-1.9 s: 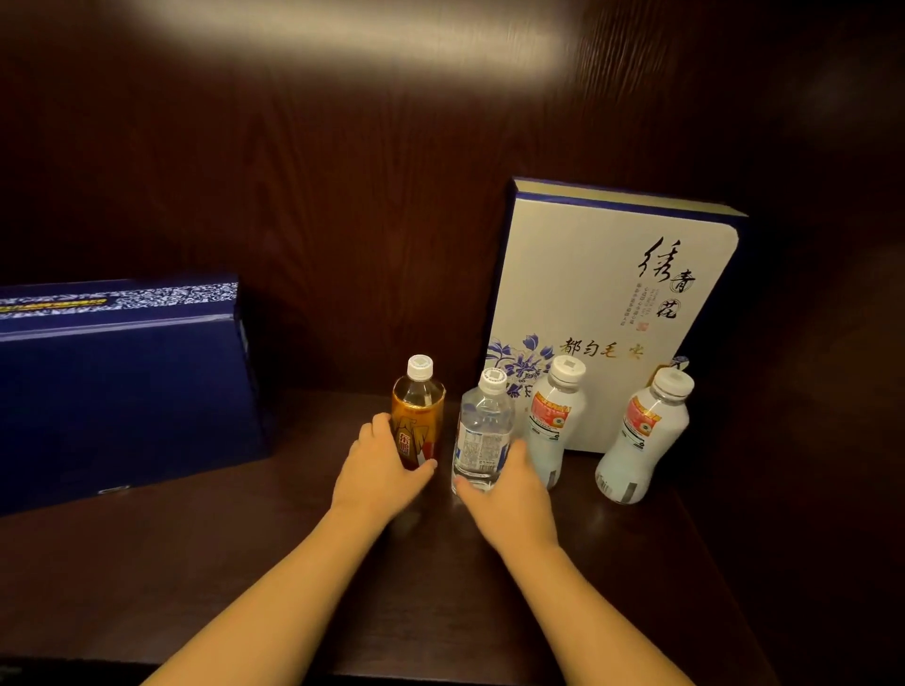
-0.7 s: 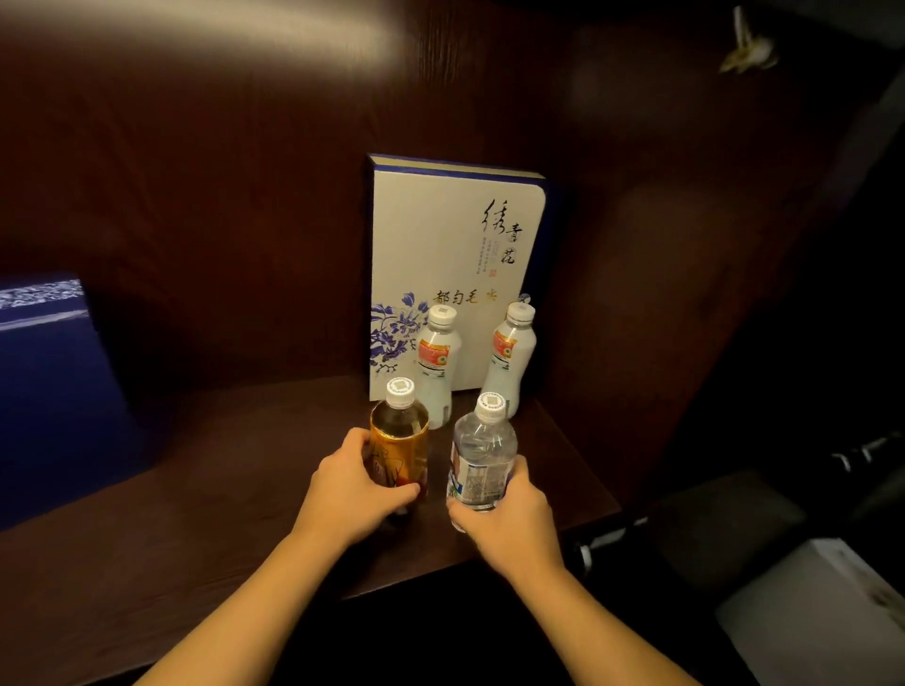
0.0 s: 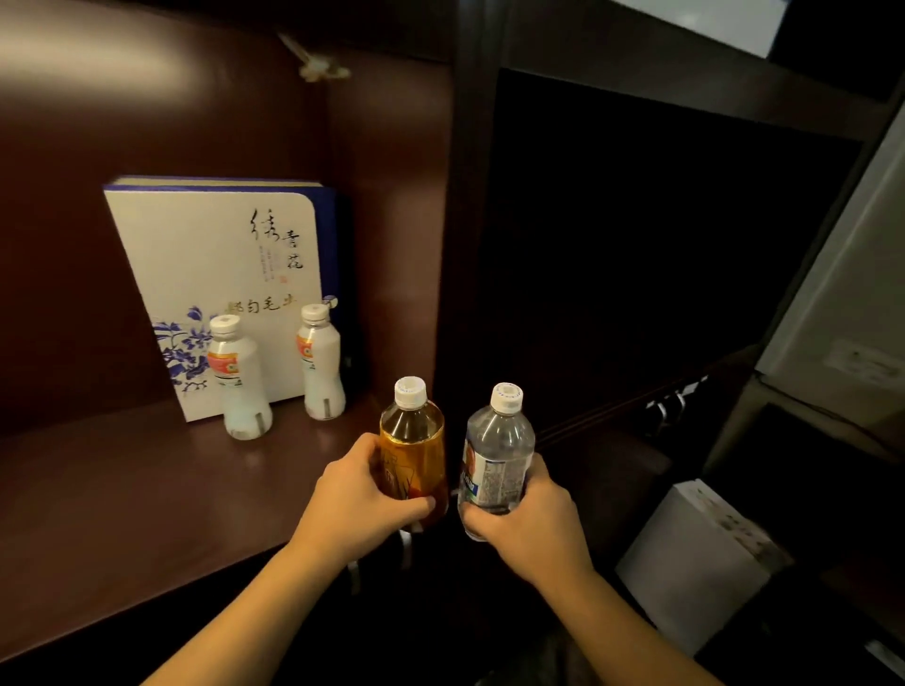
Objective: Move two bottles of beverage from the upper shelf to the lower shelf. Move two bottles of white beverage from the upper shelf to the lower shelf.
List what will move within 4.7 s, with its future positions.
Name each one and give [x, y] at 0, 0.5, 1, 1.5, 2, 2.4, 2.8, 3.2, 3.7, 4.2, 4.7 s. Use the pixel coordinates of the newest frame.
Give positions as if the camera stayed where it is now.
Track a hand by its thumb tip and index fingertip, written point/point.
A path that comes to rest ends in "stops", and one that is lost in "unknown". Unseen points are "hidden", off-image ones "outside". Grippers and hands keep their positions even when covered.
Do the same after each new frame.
amber tea bottle: [413, 453] [591, 472] [575, 414] [512, 389] [494, 391] [493, 392] [494, 393] [504, 388] stops
clear water bottle: [496, 458] [675, 463] [661, 414] [584, 377] [545, 374] stops
left hand: [434, 506]/[404, 453] [619, 524]/[567, 469] [598, 453]/[551, 410] [529, 416]/[486, 385] [510, 416]/[473, 391] [509, 422]/[473, 392] [513, 423]/[469, 404] [520, 437]/[513, 429] [380, 461]/[369, 464] [206, 421]/[184, 419] [269, 391]/[224, 376]
right hand: [461, 512]/[499, 464] [648, 514]/[678, 465] [639, 457]/[660, 417] [569, 414]/[584, 380] [539, 410]/[545, 377] [538, 406]/[543, 371] [546, 409]/[547, 383] [557, 409]/[563, 404] [425, 446]/[431, 442] [278, 396]/[296, 397] [318, 373]/[346, 358]

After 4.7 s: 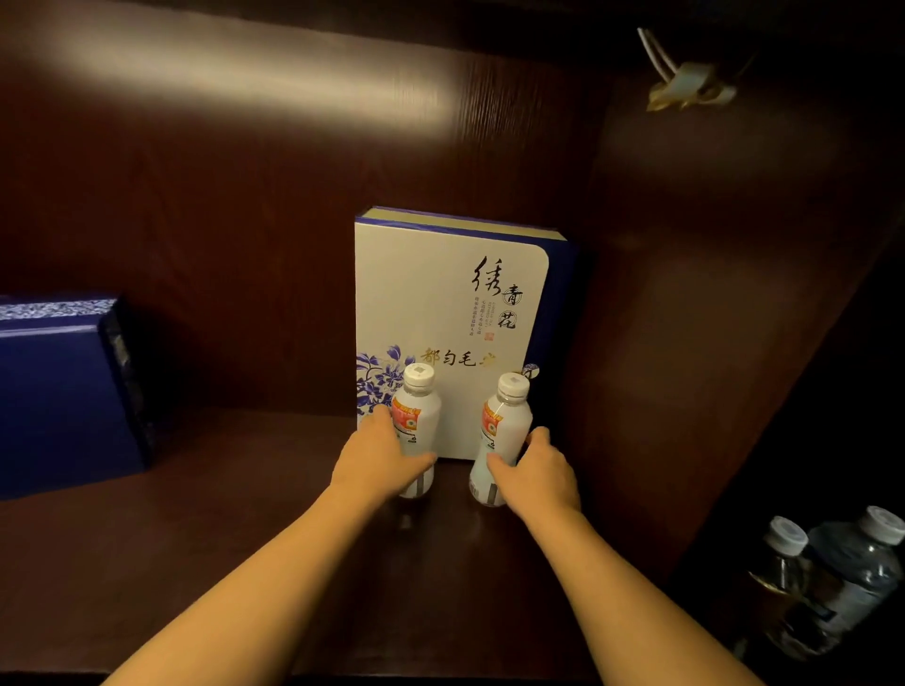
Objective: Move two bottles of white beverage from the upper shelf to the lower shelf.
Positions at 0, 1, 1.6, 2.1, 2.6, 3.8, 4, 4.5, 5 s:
white drink bottle: [414, 430] [407, 484] [449, 600] outside outside outside outside outside outside
white drink bottle: [501, 438] [495, 498] [582, 642] outside outside outside outside outside outside
left hand: [436, 457]/[398, 421] [436, 498]/[398, 456] [501, 641]/[439, 572] outside outside outside outside outside outside
right hand: [492, 453]/[527, 442] [466, 501]/[515, 476] [532, 644]/[587, 570] outside outside outside outside outside outside

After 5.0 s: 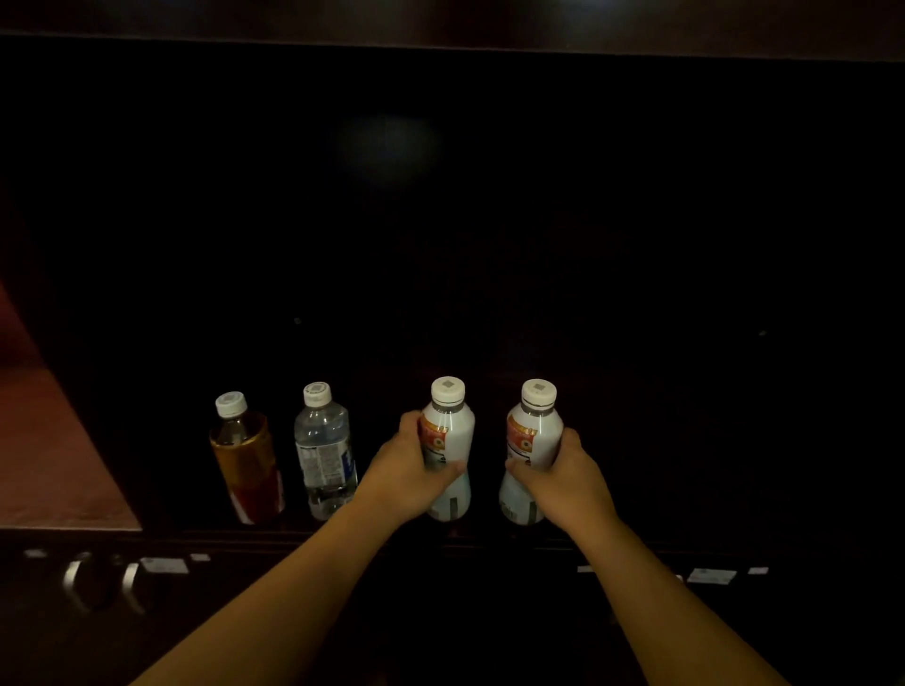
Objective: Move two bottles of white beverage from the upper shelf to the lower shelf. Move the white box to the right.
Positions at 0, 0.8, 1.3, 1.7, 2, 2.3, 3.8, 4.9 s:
white drink bottle: [447, 448] [461, 464] stops
white drink bottle: [532, 451] [546, 468] stops
white floral tea gift box: [63, 299] [63, 299] [63, 299] [63, 299] [63, 299] [63, 299] [60, 313] outside
left hand: [461, 464]/[429, 414] [155, 521]/[151, 517] outside outside [14, 429]/[6, 420] [95, 420]/[81, 399] [82, 426]/[67, 393] outside
right hand: [510, 461]/[542, 435] [237, 501]/[252, 499] outside [28, 439]/[56, 439] [132, 412]/[139, 417] [178, 406]/[214, 388] [164, 414]/[223, 389] [79, 478]/[157, 450]

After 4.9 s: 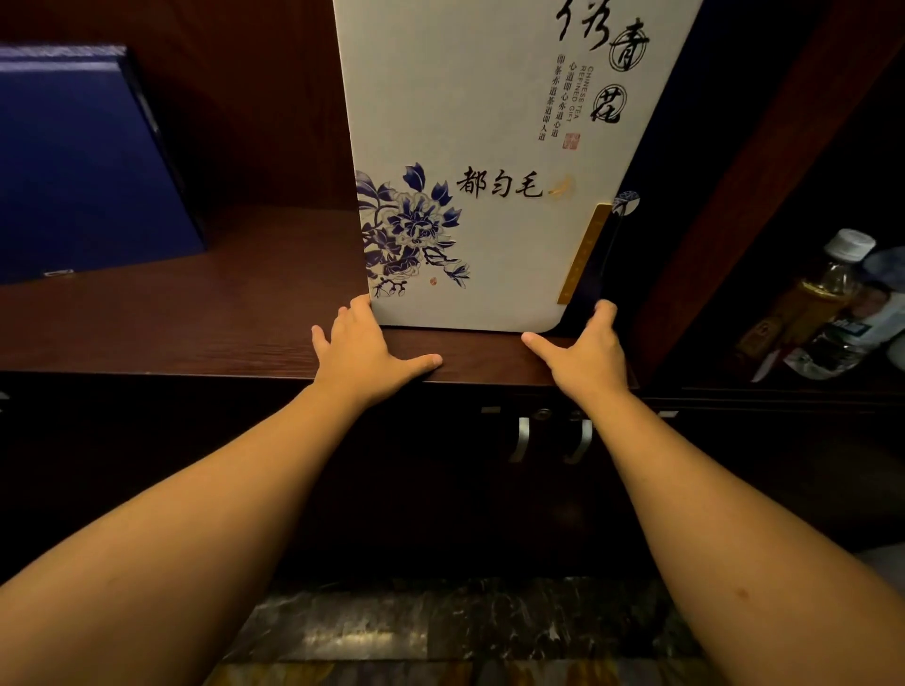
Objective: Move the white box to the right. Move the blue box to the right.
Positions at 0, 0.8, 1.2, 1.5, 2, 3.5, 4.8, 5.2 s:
dark blue gift box: [82, 167] [82, 167] [82, 167] [82, 167] [82, 167] [185, 240] [233, 283] [239, 283]
left hand: [442, 353]/[372, 298] [427, 370]/[366, 323] [393, 381]/[358, 329] [284, 347]/[268, 317] outside outside [38, 120]/[70, 51] outside/[45, 64]
right hand: [526, 332]/[595, 302] [532, 353]/[602, 321] [545, 344]/[587, 327] [426, 288]/[440, 294] [10, 153]/[44, 152] outside [46, 67]/[70, 94] [25, 54]/[79, 50]

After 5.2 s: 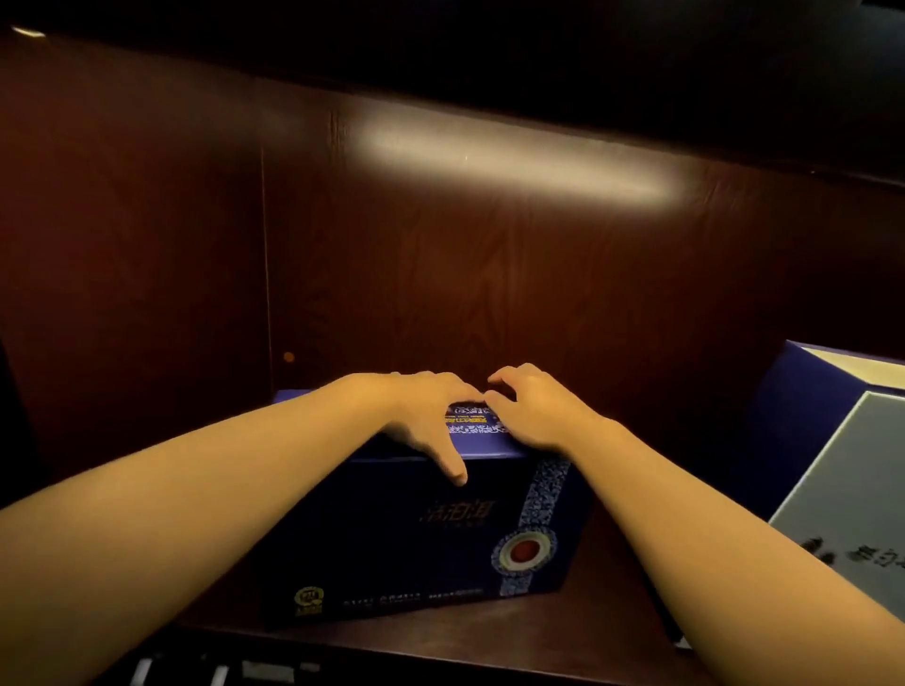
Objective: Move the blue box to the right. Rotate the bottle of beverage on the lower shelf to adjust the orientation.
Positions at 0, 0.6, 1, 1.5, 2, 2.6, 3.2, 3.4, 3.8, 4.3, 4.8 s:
dark blue gift box: [427, 506] [430, 498] [430, 517] [399, 511] [396, 509] [354, 448] stops
left hand: [468, 479]/[479, 392] [444, 486]/[428, 385] [441, 502]/[430, 399] [397, 491]/[393, 391] [391, 491]/[385, 400] [589, 581]/[571, 561] outside outside outside outside outside
right hand: [485, 393]/[490, 378] [450, 470]/[487, 389] [442, 487]/[489, 408] [396, 476]/[453, 404] [394, 474]/[434, 399] [625, 579]/[621, 559] outside outside outside outside outside

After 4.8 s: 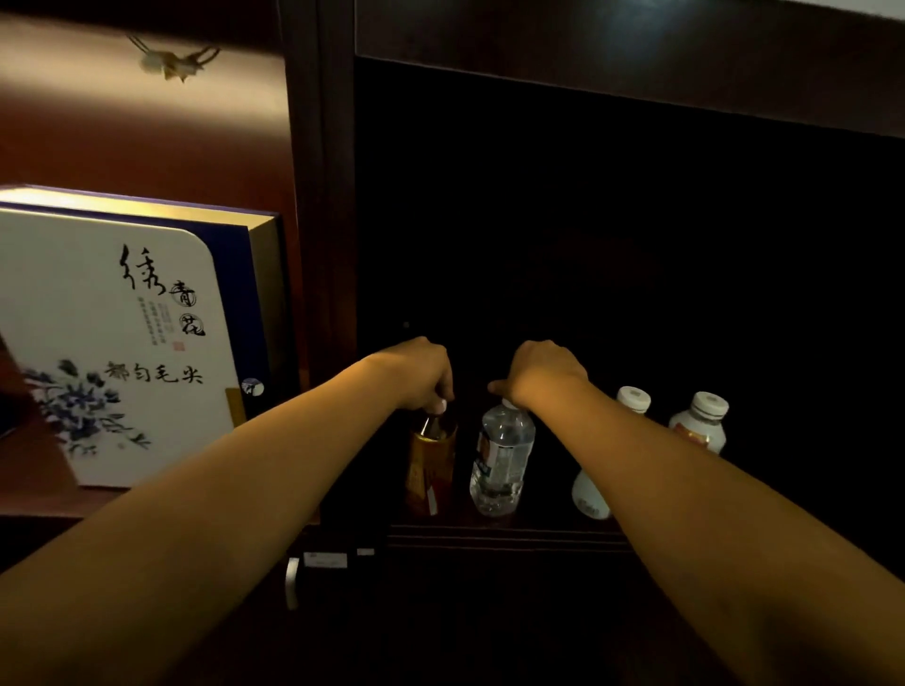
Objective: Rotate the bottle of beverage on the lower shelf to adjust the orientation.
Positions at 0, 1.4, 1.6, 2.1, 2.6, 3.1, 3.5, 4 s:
amber tea bottle: [431, 458] [437, 460] [437, 460] [437, 461] [439, 459] [446, 408] stops
clear water bottle: [502, 454] [509, 461] [510, 463] [534, 465] [573, 468] [737, 509] stops
white drink bottle: [605, 455] [605, 455] [605, 455] [605, 455] [605, 455] [605, 455] [627, 458] [620, 458]
white drink bottle: [697, 431] [697, 431] [697, 431] [697, 431] [697, 431] [697, 431] [685, 458] [678, 461]
left hand: [442, 408]/[450, 395] [444, 405]/[449, 394] [443, 404]/[448, 391] [445, 399]/[447, 386] [441, 402]/[443, 386] [598, 360]/[583, 338] [676, 403]/[635, 387] [656, 411]/[628, 385]
right hand: [490, 382]/[522, 373] [479, 400]/[495, 375] [486, 404]/[505, 384] [511, 408]/[504, 384] [518, 411]/[509, 375] [664, 362]/[660, 353] [700, 401]/[709, 404] [682, 398]/[706, 392]

